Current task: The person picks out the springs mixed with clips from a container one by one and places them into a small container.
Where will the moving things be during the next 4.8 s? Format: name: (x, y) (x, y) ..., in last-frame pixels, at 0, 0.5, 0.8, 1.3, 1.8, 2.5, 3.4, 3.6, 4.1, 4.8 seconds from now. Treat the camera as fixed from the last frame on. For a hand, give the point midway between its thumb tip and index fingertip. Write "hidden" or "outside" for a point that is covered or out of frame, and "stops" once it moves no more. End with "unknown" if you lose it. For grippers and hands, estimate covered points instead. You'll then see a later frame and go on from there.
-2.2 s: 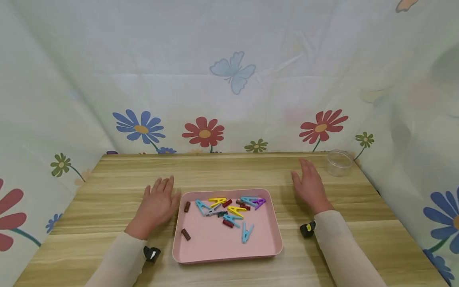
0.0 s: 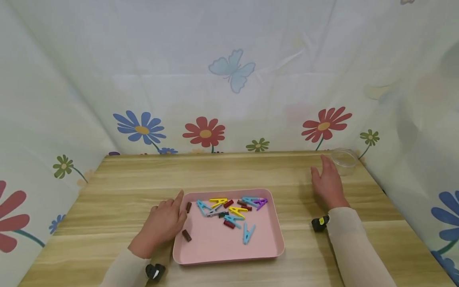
left hand: (180, 198) (181, 201) (180, 203) (180, 205) (180, 208) (177, 208) (172, 208) stops
right hand: (312, 160) (316, 159) (318, 159) (323, 158) (328, 157) (334, 156) (339, 155) stops

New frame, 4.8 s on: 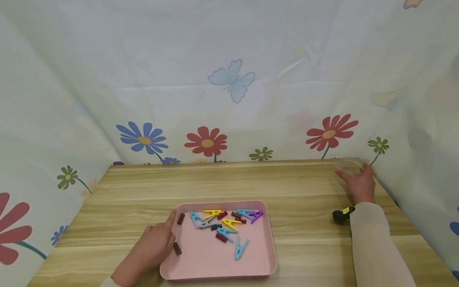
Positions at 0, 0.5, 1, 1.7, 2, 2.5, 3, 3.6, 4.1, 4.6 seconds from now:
small clear plastic cup: (350, 169) hidden hidden (337, 172) (332, 175) (323, 181) (317, 185) (307, 192) (297, 199) (288, 207)

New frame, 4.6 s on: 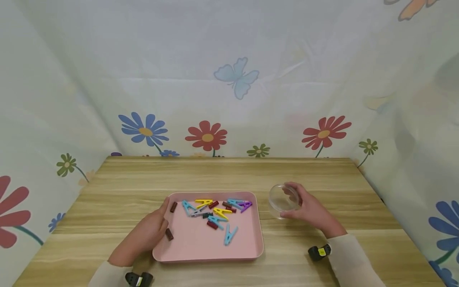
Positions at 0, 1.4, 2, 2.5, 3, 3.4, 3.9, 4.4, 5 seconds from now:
small clear plastic cup: (284, 200) (276, 213) stops
left hand: (164, 206) (165, 206) (165, 205) (167, 206) (167, 205) (168, 206) (172, 214) (175, 224) (173, 228)
right hand: (276, 197) (267, 210) stops

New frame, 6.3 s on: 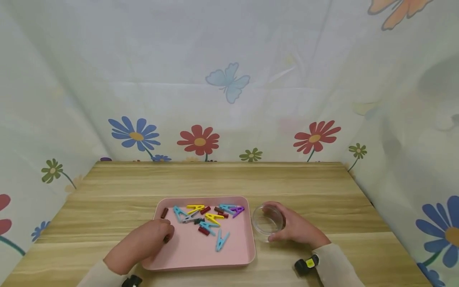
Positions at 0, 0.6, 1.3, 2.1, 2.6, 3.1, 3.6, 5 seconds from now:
brown coil spring: (166, 238) (167, 234) (172, 227) (182, 222) (188, 220) (196, 218) (202, 218) (218, 217)
left hand: (163, 237) (168, 235) (174, 227) (185, 224) (190, 221) (198, 218) (203, 217) (219, 218)

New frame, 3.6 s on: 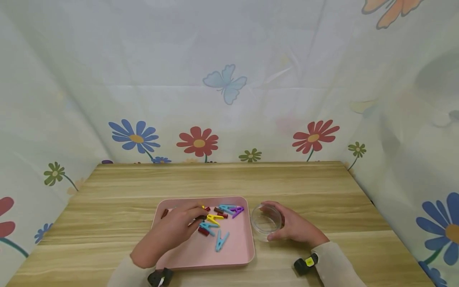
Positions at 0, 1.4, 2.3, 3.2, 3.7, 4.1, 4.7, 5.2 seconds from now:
brown coil spring: (201, 218) (217, 217) (225, 217) (232, 216) (237, 214) (239, 214) (242, 213) (246, 213)
left hand: (202, 217) (218, 218) (226, 217) (234, 216) (238, 215) (241, 214) (243, 213) (247, 213)

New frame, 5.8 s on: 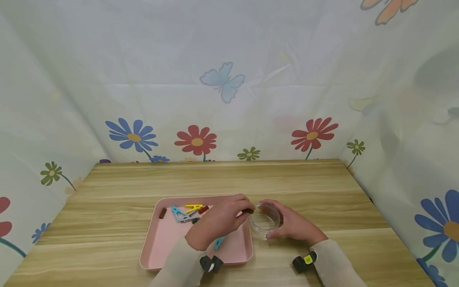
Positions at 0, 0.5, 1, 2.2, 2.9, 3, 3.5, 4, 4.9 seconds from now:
brown coil spring: (248, 211) (252, 212) (255, 213) (259, 221) (259, 221) (259, 222) hidden hidden hidden
left hand: (248, 212) (252, 213) (255, 213) (259, 221) (258, 222) (258, 222) (258, 221) (256, 219) (246, 211)

